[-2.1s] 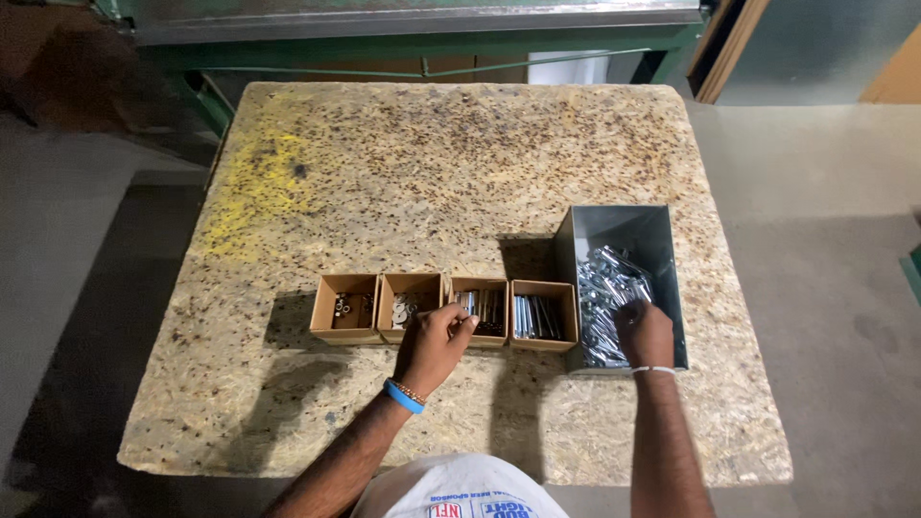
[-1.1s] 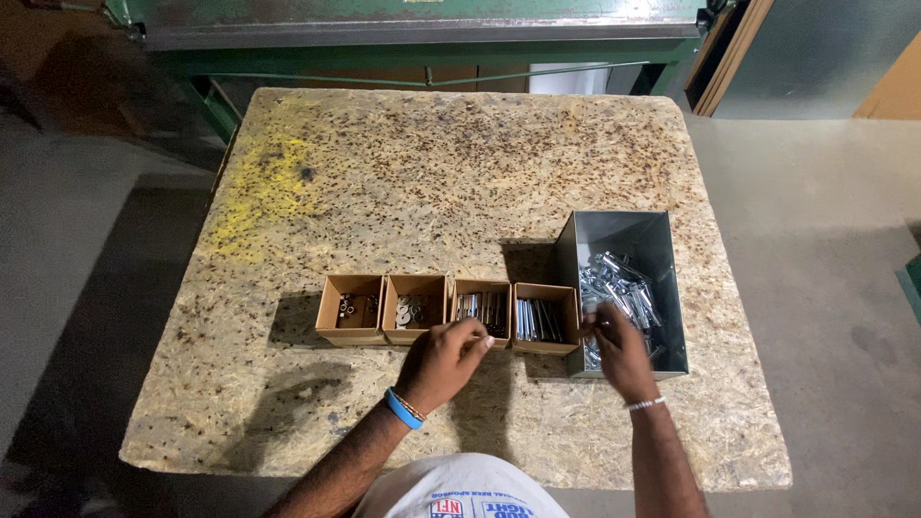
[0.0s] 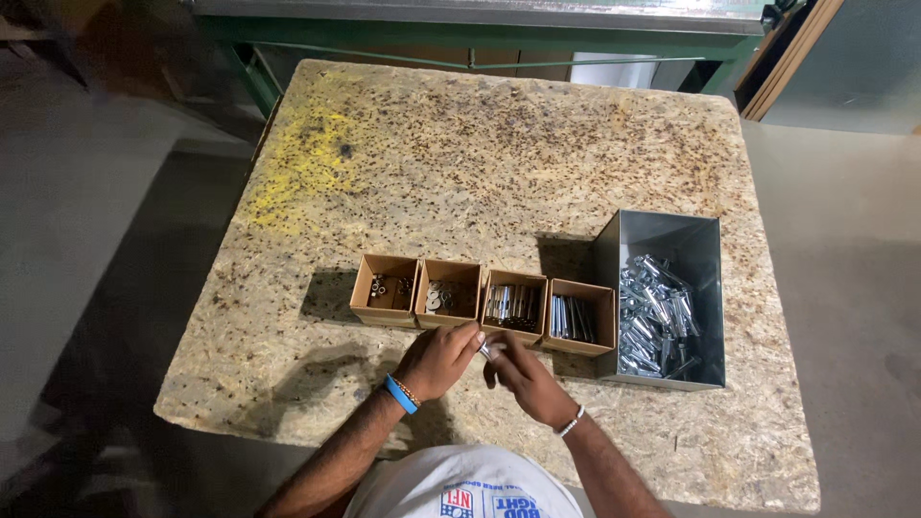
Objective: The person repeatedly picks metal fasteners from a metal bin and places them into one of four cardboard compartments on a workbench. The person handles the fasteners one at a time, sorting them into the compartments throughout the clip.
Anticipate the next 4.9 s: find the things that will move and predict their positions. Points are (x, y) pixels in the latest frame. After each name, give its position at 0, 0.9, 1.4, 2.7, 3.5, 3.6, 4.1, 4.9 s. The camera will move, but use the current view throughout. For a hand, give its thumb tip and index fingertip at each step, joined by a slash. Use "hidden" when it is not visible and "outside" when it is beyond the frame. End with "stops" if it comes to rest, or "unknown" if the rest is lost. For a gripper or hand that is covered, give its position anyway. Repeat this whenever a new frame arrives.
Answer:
silver metal anchor bolt: (486, 351) (468, 326) (468, 300) (530, 348) (564, 304) hidden hidden hidden
left hand: (480, 338)/(466, 351) (449, 303)/(443, 329) (399, 291)/(394, 278) (500, 288)/(506, 296) (494, 312)/(477, 329) (489, 315)/(472, 333) (485, 328)/(474, 345) (496, 338)/(483, 353)
right hand: (492, 362)/(485, 346) (465, 335)/(469, 325) (472, 314)/(472, 295) (523, 354)/(523, 354) (569, 310)/(566, 302) (571, 308)/(568, 300) (646, 355)/(646, 345) (641, 355)/(640, 349)

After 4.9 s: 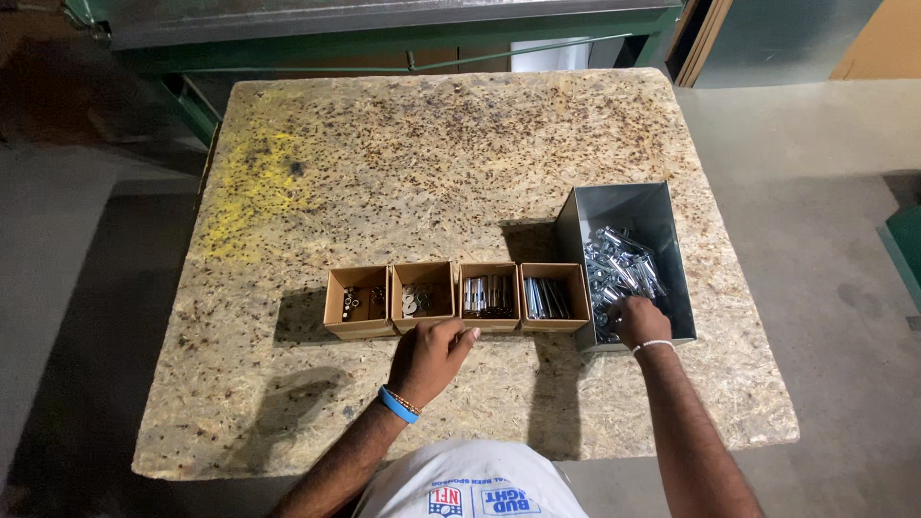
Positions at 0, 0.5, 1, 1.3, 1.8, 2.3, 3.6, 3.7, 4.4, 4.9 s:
silver metal anchor bolt: hidden (545, 325) (472, 361) (463, 353) (446, 337) (449, 335) (456, 314) (454, 329) (499, 316) (526, 330)
left hand: (469, 333)/(459, 349) (479, 344)/(484, 335) (462, 357)/(456, 362) (451, 344)/(441, 353) (437, 324)/(431, 340) (435, 320)/(429, 338) (402, 326)/(400, 325) (433, 336)/(433, 342) (498, 309)/(498, 308) (511, 292)/(500, 287)
right hand: (613, 325)/(611, 320) (554, 325)/(547, 314) (474, 375)/(467, 357) (458, 366)/(461, 352) (454, 344)/(443, 335) (444, 345)/(447, 331) (459, 325)/(455, 314) (458, 338)/(453, 320) (495, 336)/(492, 336) (520, 339)/(517, 337)

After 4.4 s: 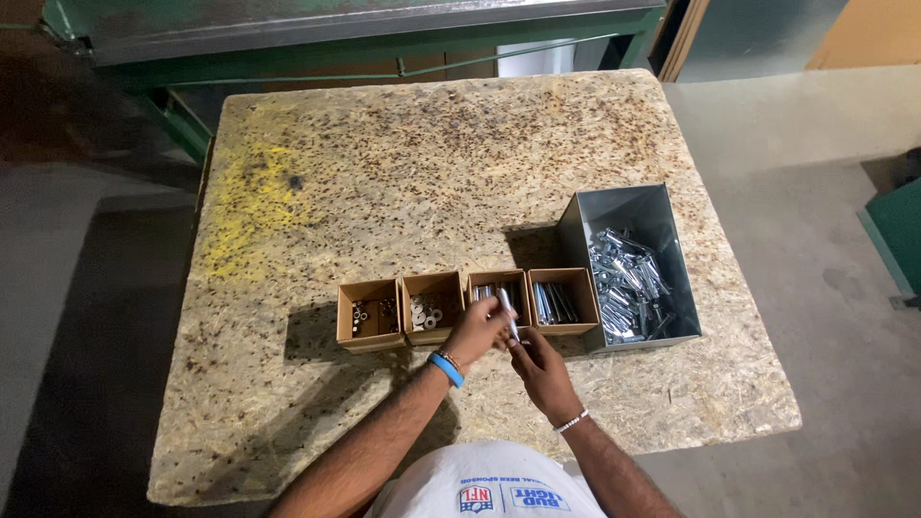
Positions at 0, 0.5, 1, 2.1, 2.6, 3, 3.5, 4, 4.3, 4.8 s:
silver metal anchor bolt: (511, 322) (539, 336) (572, 294) hidden hidden hidden hidden hidden hidden hidden
silver metal anchor bolt: hidden hidden hidden hidden (617, 295) (524, 353) (501, 363) (491, 361) (482, 364) (466, 363)
left hand: (510, 315)/(509, 314) (517, 296)/(506, 291) (490, 296)/(489, 307) (469, 327)/(475, 343) (506, 336)/(506, 341) (516, 350)/(517, 339) (491, 347)/(482, 361) (477, 341)/(467, 364) (469, 341)/(456, 369) (442, 336)/(438, 367)
right hand: (509, 343)/(506, 343) (534, 345)/(530, 343) (570, 308)/(572, 297) (616, 318)/(619, 317) (623, 291)/(610, 286) (525, 344)/(528, 362) (506, 371)/(502, 372) (485, 374)/(487, 362) (476, 374)/(488, 363) (465, 377)/(473, 374)

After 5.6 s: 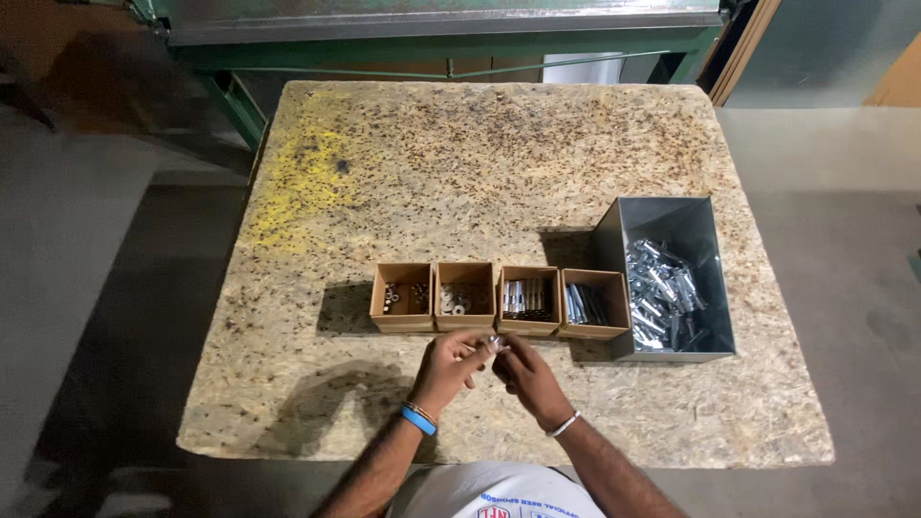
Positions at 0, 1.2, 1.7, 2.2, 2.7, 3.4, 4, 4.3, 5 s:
silver metal anchor bolt: (497, 344) (539, 335) (557, 343) (603, 316) hidden hidden hidden hidden hidden
silver metal anchor bolt: hidden hidden hidden hidden hidden hidden (649, 301) (569, 324) (543, 344)
left hand: (492, 346)/(490, 330) (536, 331)/(531, 336) (537, 292)/(524, 294) (528, 285)/(523, 290) (525, 308)/(525, 316) (537, 335)/(535, 343) (552, 327)/(547, 316) (556, 319)/(558, 301) (532, 343)/(537, 342)
right hand: (502, 348)/(492, 346) (538, 341)/(535, 334) (563, 355)/(561, 349) (603, 332)/(605, 323) (574, 295)/(576, 288) (640, 324)/(637, 315) (654, 299)/(644, 291) (578, 323)/(565, 325) (538, 359)/(538, 341)

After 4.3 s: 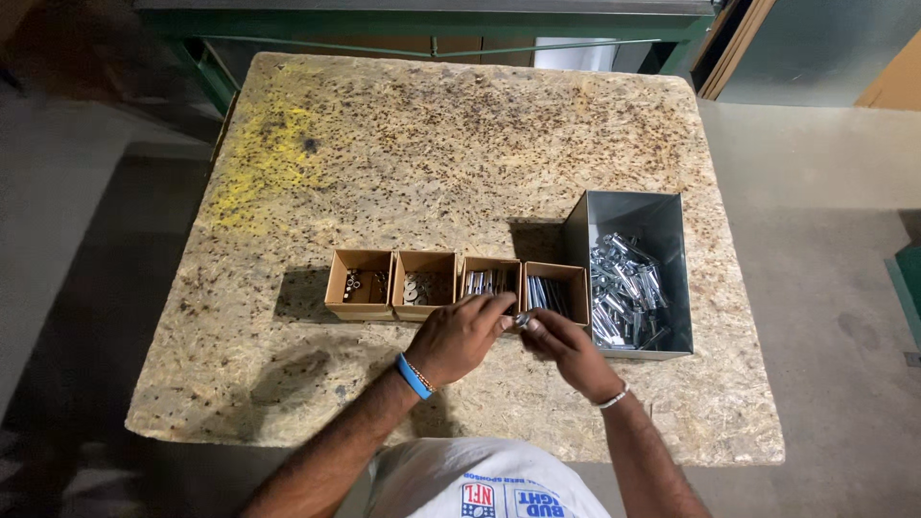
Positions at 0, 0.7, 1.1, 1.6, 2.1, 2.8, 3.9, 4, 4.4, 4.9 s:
silver metal anchor bolt: (521, 321) (495, 340) (491, 335) (481, 327) (483, 331) (481, 331) (482, 332) (490, 328) (536, 339) (542, 289)
left hand: (505, 316)/(510, 297) (483, 339)/(489, 338) (488, 323)/(475, 339) (481, 308)/(461, 337) (475, 309)/(457, 341) (439, 295)/(431, 330) (481, 337)/(482, 340) (490, 334)/(491, 337) (508, 284)/(497, 285) (495, 270)/(486, 294)
right hand: (532, 320)/(520, 322) (489, 356)/(490, 337) (488, 347)/(484, 331) (480, 340)/(479, 329) (477, 341)/(480, 325) (471, 339)/(480, 324) (481, 351)/(482, 329) (487, 354)/(489, 332) (531, 347)/(530, 334) (539, 300)/(545, 286)

